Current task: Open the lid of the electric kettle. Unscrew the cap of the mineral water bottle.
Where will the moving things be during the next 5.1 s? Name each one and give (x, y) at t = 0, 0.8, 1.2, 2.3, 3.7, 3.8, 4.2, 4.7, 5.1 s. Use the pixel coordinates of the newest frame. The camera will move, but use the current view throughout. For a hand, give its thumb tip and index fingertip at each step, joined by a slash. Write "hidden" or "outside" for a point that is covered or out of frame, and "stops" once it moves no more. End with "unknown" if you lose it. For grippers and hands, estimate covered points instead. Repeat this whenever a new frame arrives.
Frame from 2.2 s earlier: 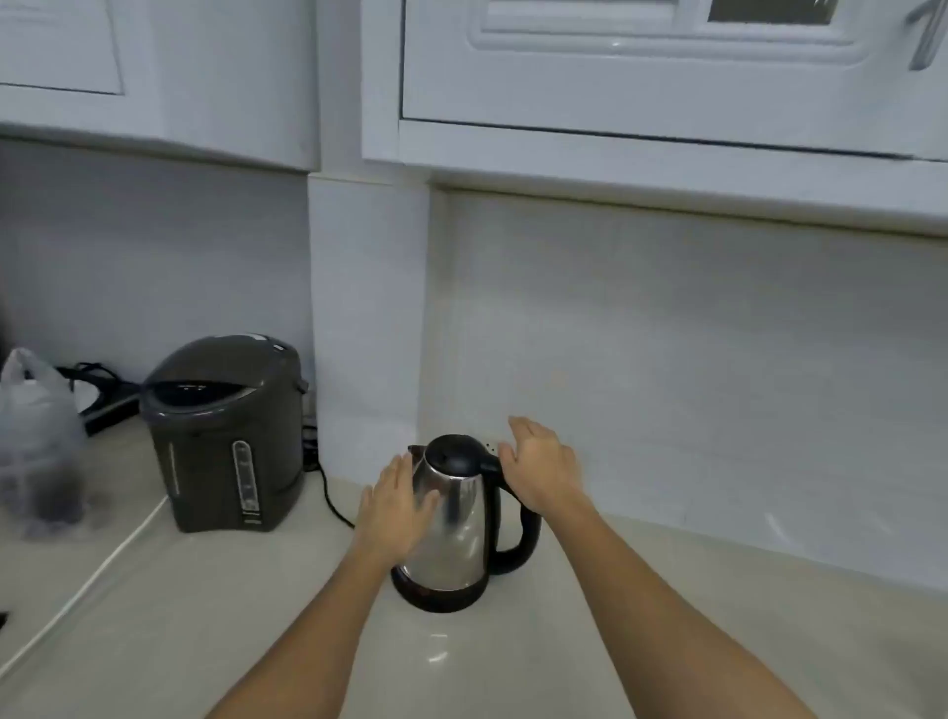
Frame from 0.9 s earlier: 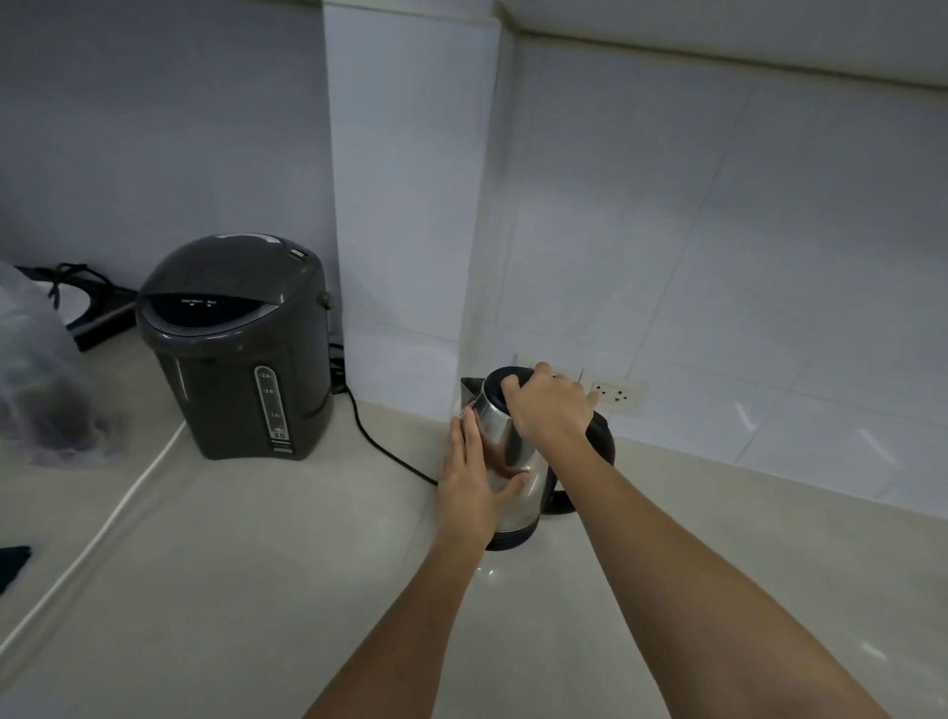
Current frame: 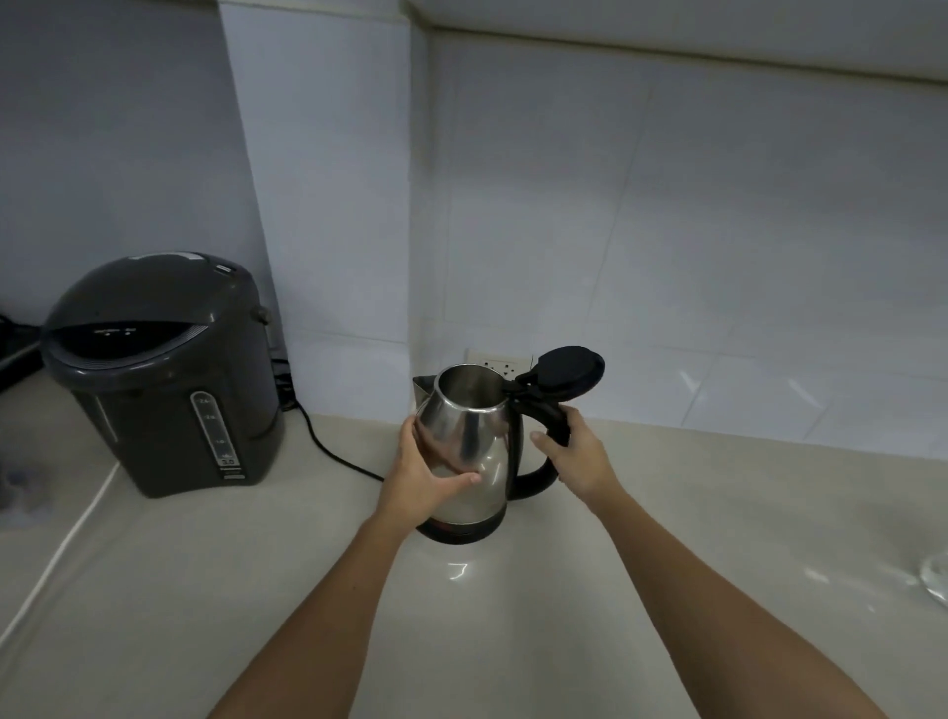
stainless steel electric kettle with black lid and handle: (471, 452) (610, 429) (712, 480) (717, 494) stops
clear plastic Singha water bottle: (936, 575) (936, 575) (936, 575) (936, 575) outside outside outside (797, 649) (728, 616)
small white bottle cap: hidden outside outside outside outside outside outside (754, 478) (756, 481)
left hand: (486, 478)/(418, 415) (637, 452)/(572, 403) (755, 502)/(668, 455) (740, 516)/(693, 481) outside outside outside/(877, 525) (731, 632)/(649, 571) (718, 627)/(639, 569)
right hand: (538, 431)/(544, 413) (687, 397)/(691, 389) (790, 450)/(789, 441) (892, 507)/(886, 483) outside outside outside (726, 479)/(748, 475) (710, 469)/(770, 470)

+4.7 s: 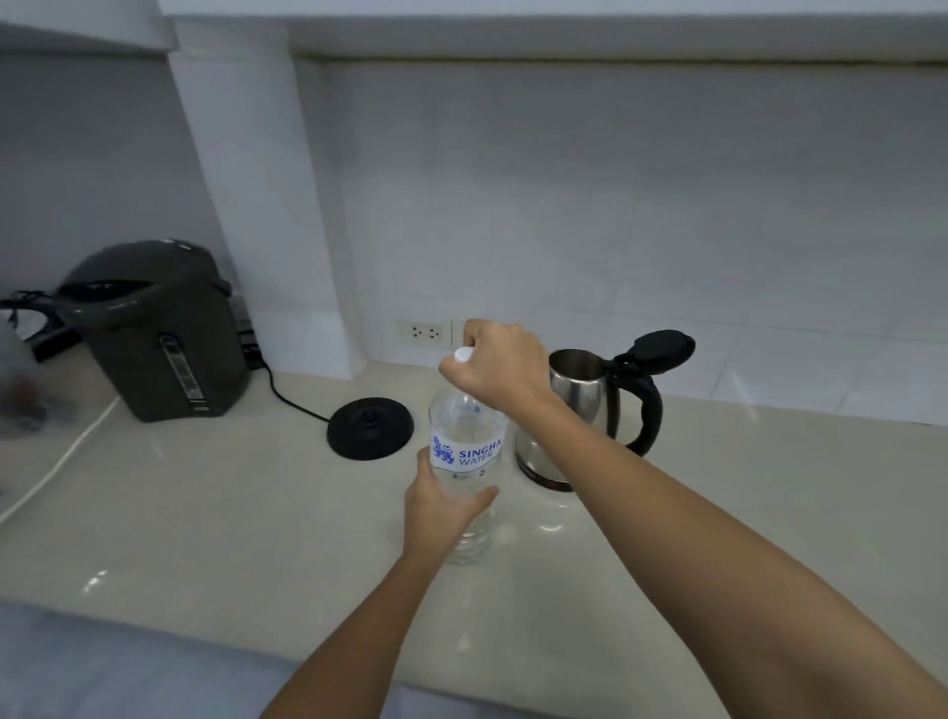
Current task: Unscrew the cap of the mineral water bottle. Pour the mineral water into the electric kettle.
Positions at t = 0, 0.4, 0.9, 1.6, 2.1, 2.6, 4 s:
clear plastic Singha water bottle: (467, 461) (461, 459) (458, 458) (451, 457) (458, 437) (470, 412) (453, 377)
small white bottle cap: (464, 354) (456, 353) (457, 354) (599, 563) stops
left hand: (498, 492)/(450, 451) (489, 488)/(443, 450) (486, 489)/(441, 449) (496, 488)/(426, 454) (482, 467)/(443, 436) (473, 438)/(453, 395) (457, 397)/(459, 351)
right hand: (454, 360)/(474, 358) (440, 352)/(480, 351) (488, 345)/(446, 363) (597, 564)/(602, 556) (605, 453)/(601, 439) (642, 396)/(646, 348) (645, 403)/(647, 351)

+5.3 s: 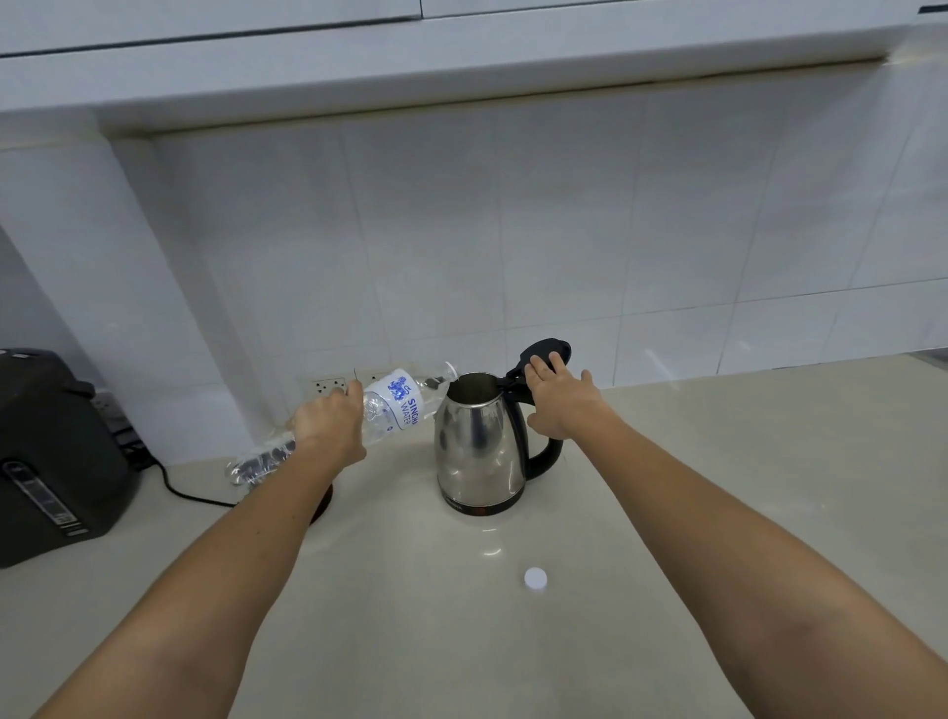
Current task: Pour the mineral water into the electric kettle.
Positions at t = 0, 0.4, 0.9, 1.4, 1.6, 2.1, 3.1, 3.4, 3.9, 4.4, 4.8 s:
clear plastic Singha water bottle: (350, 424) (341, 415) (336, 407) (334, 407) (333, 407) (330, 399) (325, 396) (326, 397) (329, 404) (374, 442) (398, 485)
left hand: (352, 447)/(347, 398) (342, 438)/(338, 388) (339, 430)/(331, 381) (337, 426)/(331, 379) (335, 424)/(330, 377) (334, 415)/(329, 367) (326, 414)/(323, 364) (327, 413)/(324, 363) (327, 422)/(324, 373) (394, 460)/(355, 425) (428, 502)/(380, 478)
right hand: (536, 411)/(531, 362) (537, 411)/(531, 362) (537, 412)/(531, 362) (535, 412)/(531, 362) (535, 412)/(531, 361) (536, 412)/(530, 361) (535, 412)/(531, 362) (537, 413)/(530, 361) (536, 413)/(530, 362) (536, 415)/(529, 363) (521, 498)/(510, 464)

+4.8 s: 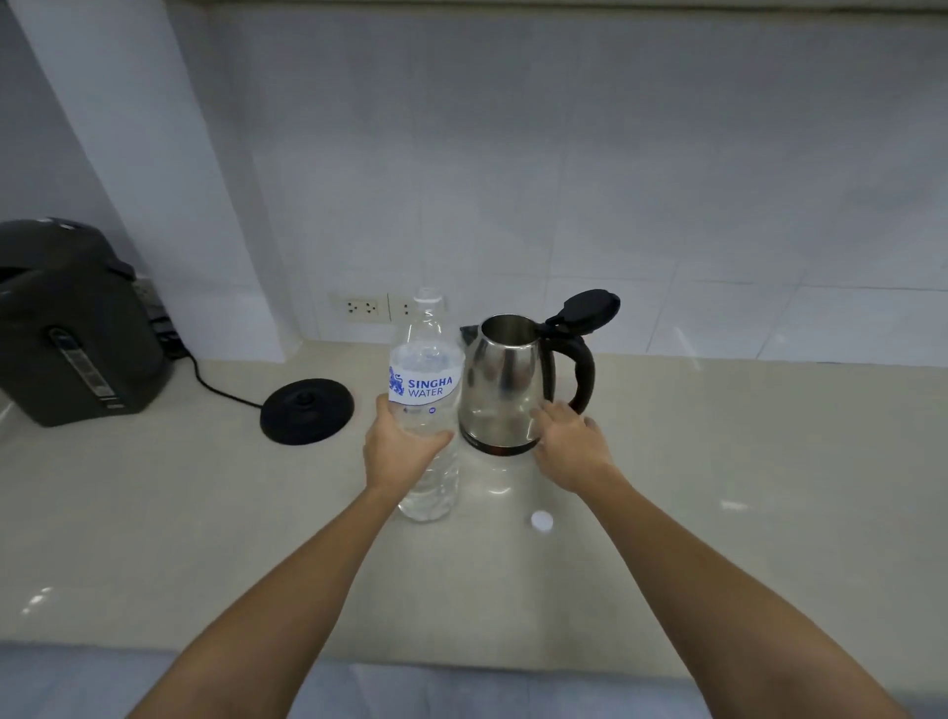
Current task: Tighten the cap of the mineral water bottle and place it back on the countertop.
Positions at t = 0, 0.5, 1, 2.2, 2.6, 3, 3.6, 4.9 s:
clear plastic Singha water bottle: (425, 409) (426, 424) (428, 423) (432, 428) (431, 427) (430, 427) (542, 404) (697, 363)
small white bottle cap: (542, 522) (524, 508) (418, 308) (424, 321) (421, 324) (417, 326) (559, 287) (738, 282)
left hand: (452, 431)/(408, 400) (454, 460)/(407, 417) (453, 463)/(409, 424) (455, 467)/(412, 427) (453, 466)/(412, 428) (454, 468)/(413, 428) (549, 483)/(527, 413) (649, 408)/(644, 376)
right hand: (542, 443)/(536, 409) (523, 508)/(523, 501) (428, 322)/(406, 306) (442, 329)/(403, 332) (394, 309)/(444, 328) (413, 331)/(428, 313) (535, 301)/(559, 299) (722, 264)/(748, 263)

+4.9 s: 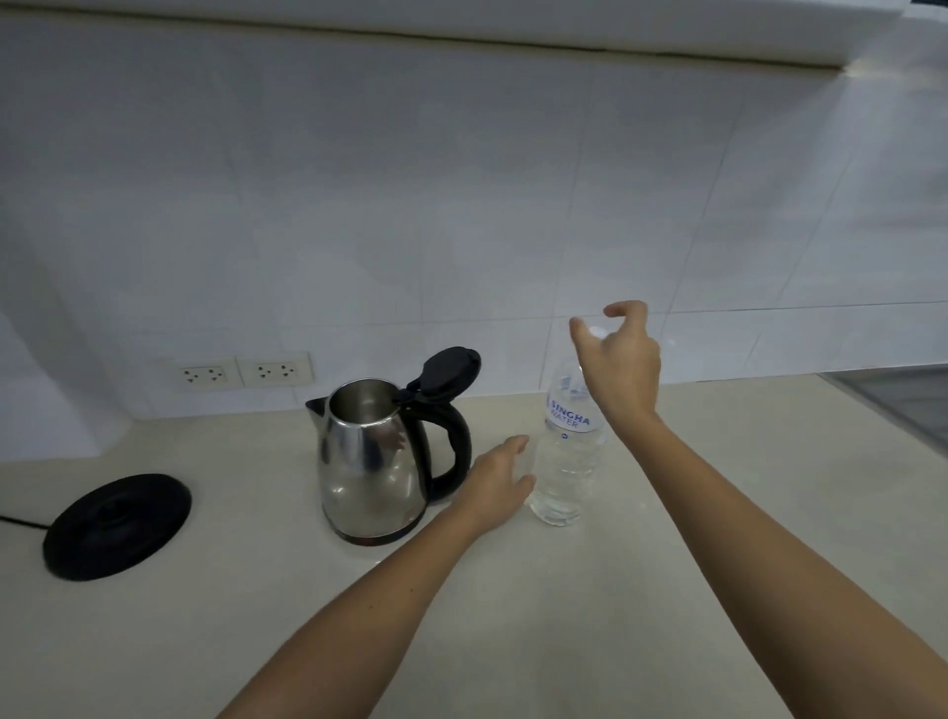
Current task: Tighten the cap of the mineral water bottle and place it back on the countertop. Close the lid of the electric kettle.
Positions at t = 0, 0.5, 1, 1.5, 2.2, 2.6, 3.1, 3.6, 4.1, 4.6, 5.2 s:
stainless steel electric kettle with black lid and handle: (373, 464) (359, 465) (363, 461) (370, 464) (373, 462) (374, 461) (371, 461) (236, 435) (54, 469) (52, 474) (38, 477)
left hand: (528, 477)/(523, 438) (347, 464)/(288, 420) (364, 472)/(327, 431) (363, 475)/(317, 431) (362, 477)/(325, 434) (361, 475)/(328, 437) (356, 476)/(331, 445) (218, 442)/(202, 419) (27, 476)/(22, 450) (32, 483)/(10, 449) (28, 488)/outside
right hand: (577, 321)/(604, 315) (438, 373)/(457, 353) (341, 395)/(345, 358) (352, 379)/(387, 377) (367, 377)/(393, 385) (339, 377)/(378, 368) (443, 384)/(436, 428) (319, 341)/(322, 394) (152, 369)/(158, 424) (158, 376)/(145, 427) (155, 449)/(153, 390)

